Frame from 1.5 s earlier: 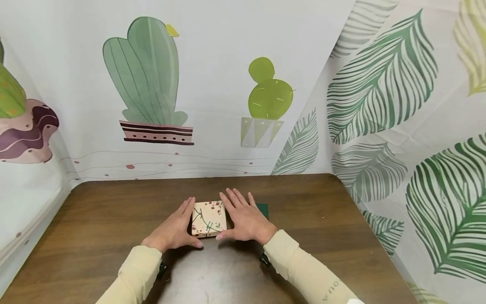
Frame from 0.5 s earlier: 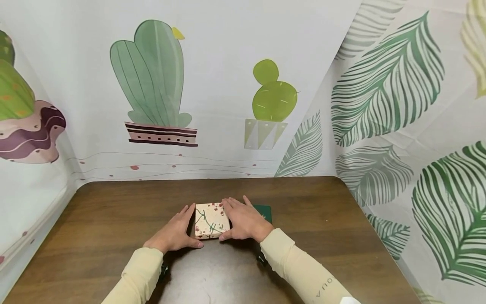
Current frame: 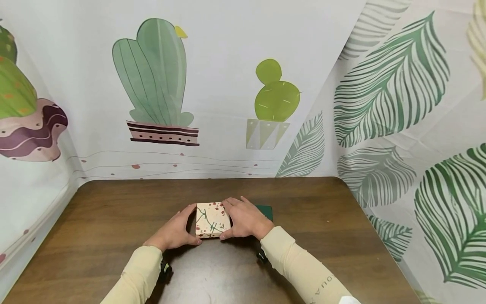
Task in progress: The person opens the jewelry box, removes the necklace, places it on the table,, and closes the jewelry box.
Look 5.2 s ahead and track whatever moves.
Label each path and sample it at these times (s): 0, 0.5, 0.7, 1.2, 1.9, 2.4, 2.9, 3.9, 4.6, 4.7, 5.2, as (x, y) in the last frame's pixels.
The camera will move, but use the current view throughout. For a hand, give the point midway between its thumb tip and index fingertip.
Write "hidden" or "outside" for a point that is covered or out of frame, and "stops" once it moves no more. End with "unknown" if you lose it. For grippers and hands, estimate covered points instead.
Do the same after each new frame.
cream floral jewelry box sleeve: (213, 220) (212, 220) (212, 220) (212, 220) (212, 219) (213, 216) (213, 213) (213, 208) stops
left hand: (200, 223) (199, 223) (199, 223) (199, 224) (198, 223) (199, 221) (200, 218) (199, 212) stops

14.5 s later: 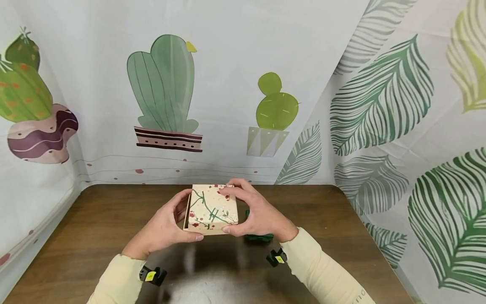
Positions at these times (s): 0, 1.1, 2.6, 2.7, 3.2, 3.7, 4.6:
cream floral jewelry box sleeve: (213, 208) hidden (219, 209) (220, 209) (222, 210) (226, 211) (229, 212)
black-lined box tray with silver necklace: (188, 212) (187, 214) (183, 213) (183, 213) (182, 212) (182, 214) (179, 216)
left hand: (201, 213) (194, 215) (182, 214) (181, 214) (180, 213) (179, 215) (175, 216)

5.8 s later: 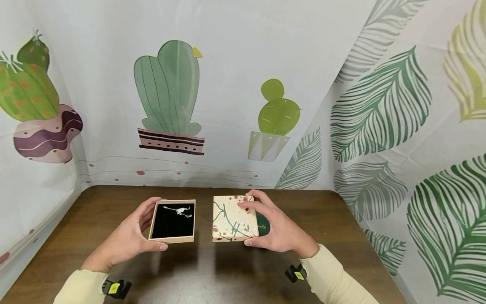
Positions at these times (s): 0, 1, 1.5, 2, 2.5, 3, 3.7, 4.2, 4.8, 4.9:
black-lined box tray with silver necklace: (172, 220) (170, 224) (169, 226) (168, 227) (168, 228) (168, 228) (168, 233) stops
left hand: (165, 221) (163, 226) (162, 228) (161, 229) (161, 229) (161, 230) (161, 234) stops

